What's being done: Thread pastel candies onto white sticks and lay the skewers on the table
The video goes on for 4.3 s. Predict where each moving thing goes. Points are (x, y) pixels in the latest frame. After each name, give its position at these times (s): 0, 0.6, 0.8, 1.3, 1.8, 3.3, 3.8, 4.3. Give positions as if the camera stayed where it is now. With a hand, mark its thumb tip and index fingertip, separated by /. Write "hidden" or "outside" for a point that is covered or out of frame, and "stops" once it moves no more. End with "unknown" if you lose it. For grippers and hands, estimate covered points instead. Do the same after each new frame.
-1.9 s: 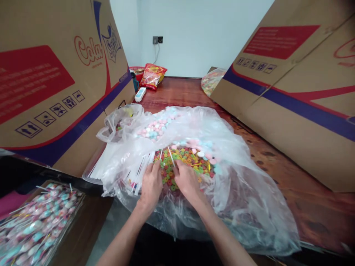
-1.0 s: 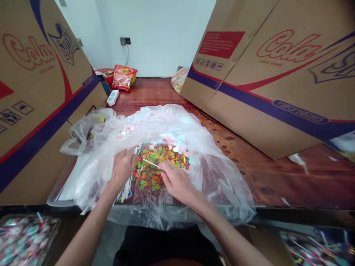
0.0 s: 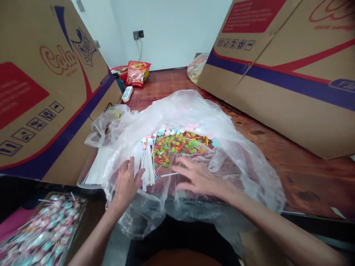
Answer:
large clear plastic bag of candies: (186, 155) (192, 159) (192, 159) (192, 159) (192, 159) (192, 159) (191, 154) (191, 155)
white skewer stick: (171, 174) (163, 165) (161, 163) (155, 156) hidden (143, 160) (161, 143) (166, 151)
bundle of white sticks: (144, 164) (141, 164) (140, 163) (141, 161) (140, 159) (123, 160) (117, 154) (116, 147)
left hand: (142, 168)/(135, 156) (141, 169)/(132, 164) (140, 165)/(131, 163) (141, 165)/(134, 164) (140, 162)/(131, 164) (129, 157)/(126, 155) (122, 153)/(119, 152) (121, 149)/(119, 149)
right hand: (175, 185)/(169, 168) (146, 174)/(149, 172) (143, 175)/(146, 172) (144, 178)/(144, 178) (139, 178)/(139, 177) (147, 171)/(143, 176) (159, 150)/(154, 149) (141, 172)/(137, 172)

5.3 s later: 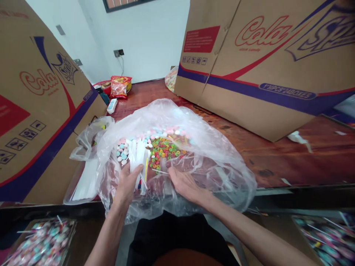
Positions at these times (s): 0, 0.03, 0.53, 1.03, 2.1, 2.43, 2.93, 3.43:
large clear plastic bag of candies: (172, 157) (172, 157) (172, 157) (172, 157) (166, 149) (163, 146) (165, 131) (164, 134)
white skewer stick: (161, 171) (162, 169) (169, 167) (179, 154) hidden hidden (196, 46) (190, 52)
bundle of white sticks: (138, 163) (138, 162) (137, 162) (140, 169) (139, 173) stops
left hand: (142, 165)/(140, 161) (142, 165)/(141, 161) (139, 162)/(137, 158) (140, 175)/(138, 171) (140, 127)/(131, 122) (133, 118)/(134, 121) (125, 104)/(128, 106) (130, 111)/(130, 111)
right hand: (172, 176)/(170, 180) (172, 175)/(170, 178) (176, 178)/(186, 185) (183, 160)/(183, 164) (168, 111)/(167, 98) (164, 110)/(164, 109) (171, 68)/(182, 78) (165, 75)/(173, 83)

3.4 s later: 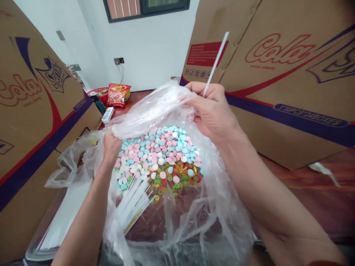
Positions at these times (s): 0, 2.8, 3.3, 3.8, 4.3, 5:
large clear plastic bag of candies: (169, 170) (182, 189) (184, 197) (182, 191) (170, 188) (165, 203)
white skewer stick: (215, 66) hidden hidden (183, 175) (186, 177) (190, 181)
left hand: (126, 129)/(126, 127) (142, 153)/(124, 131) (174, 138)/(174, 127) (172, 138)/(174, 129) (176, 147)/(174, 139) (158, 184)/(162, 185)
right hand: (175, 94)/(185, 104) (184, 162)/(175, 151) (210, 170)/(203, 161) (200, 170)/(187, 160) (194, 150)/(190, 146) (196, 182)/(188, 176)

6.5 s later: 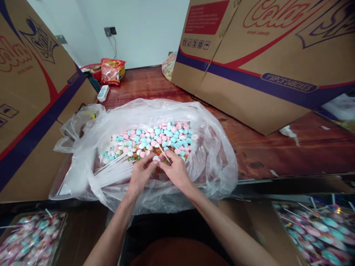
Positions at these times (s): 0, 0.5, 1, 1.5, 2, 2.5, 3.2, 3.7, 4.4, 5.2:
white skewer stick: (165, 155) (156, 165) (155, 168) (167, 166) (176, 168) (174, 167) (168, 165) (167, 167) (183, 164) (177, 166)
pink, white and blue pastel candy: (156, 159) (146, 154) (147, 158) (164, 162) (174, 166) (172, 165) (165, 163) (164, 164) (181, 161) (176, 162)
left hand: (158, 160)/(158, 155) (147, 154)/(148, 151) (147, 159)/(147, 155) (161, 164)/(165, 159) (158, 154)/(162, 154) (158, 152)/(162, 151) (159, 156)/(157, 154) (161, 157)/(156, 153) (168, 148)/(166, 150) (160, 145)/(170, 140)
right hand: (159, 162)/(160, 162) (164, 170)/(155, 169) (159, 171)/(155, 177) (164, 164)/(163, 172) (178, 170)/(176, 177) (176, 170)/(175, 178) (171, 169)/(165, 170) (170, 170)/(167, 175) (181, 165)/(180, 172) (179, 167)/(177, 174)

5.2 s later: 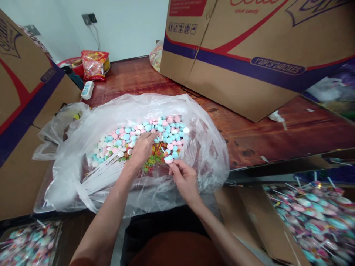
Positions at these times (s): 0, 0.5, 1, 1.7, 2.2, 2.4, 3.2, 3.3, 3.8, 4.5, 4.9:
white skewer stick: (170, 163) (169, 160) (163, 166) (161, 166) (163, 164) (178, 161) (174, 164) (173, 164) (165, 167) (164, 169) (163, 170)
pink, white and blue pastel candy: (169, 159) (168, 156) (160, 162) (158, 162) (161, 161) (176, 158) (172, 161) (172, 161) (162, 164) (161, 166) (161, 169)
blue and white pastel candy: hidden (154, 141) (147, 149) (152, 153) (158, 157) (173, 150) (167, 154) (166, 154) (156, 158) (155, 159) (153, 163)
left hand: (152, 142)/(161, 136) (156, 145)/(157, 137) (150, 151)/(148, 145) (150, 156)/(153, 151) (155, 158)/(158, 152) (157, 153)/(161, 148) (153, 150)/(159, 147) (154, 151)/(158, 149) (152, 152)/(149, 150) (149, 152)/(146, 152) (146, 152)/(143, 153)
right hand: (172, 164)/(170, 171) (172, 163)/(167, 164) (165, 169)/(161, 170) (163, 168)/(161, 173) (163, 164)/(163, 173) (178, 163)/(178, 173) (175, 166)/(173, 173) (174, 166)/(172, 172) (167, 169)/(162, 172) (166, 170)/(161, 173) (165, 174)/(162, 175)

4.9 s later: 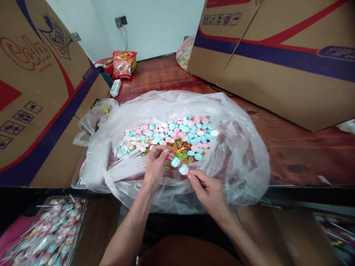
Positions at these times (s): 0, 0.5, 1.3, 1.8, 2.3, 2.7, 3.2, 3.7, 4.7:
white skewer stick: (186, 171) (180, 175) (195, 171) (191, 167) (189, 168) (185, 171) (176, 167) (178, 166) (188, 167)
pink, white and blue pastel candy: (184, 169) (179, 174) (193, 170) (189, 165) (187, 166) (184, 169) (174, 165) (177, 164) (186, 164)
blue and white pastel candy: (175, 162) (171, 166) (186, 161) (182, 156) (179, 158) (180, 162) (169, 158) (171, 157) (181, 156)
small red gummy ring: (169, 154) (162, 160) hidden hidden hidden hidden hidden hidden hidden
left hand: (170, 150)/(166, 151) (162, 146)/(160, 152) (174, 148)/(178, 150) (178, 149)/(176, 146) (176, 153)/(177, 154) (179, 156)/(179, 161) (77, 115)/(86, 120) (85, 111)/(91, 114) (169, 151)/(170, 150)
right hand: (188, 175)/(183, 176) (186, 178)/(180, 180) (200, 176)/(194, 178) (195, 171)/(190, 174) (194, 171)/(187, 174) (187, 173)/(183, 177) (177, 171)/(177, 174) (180, 167)/(177, 173) (190, 170)/(186, 176)

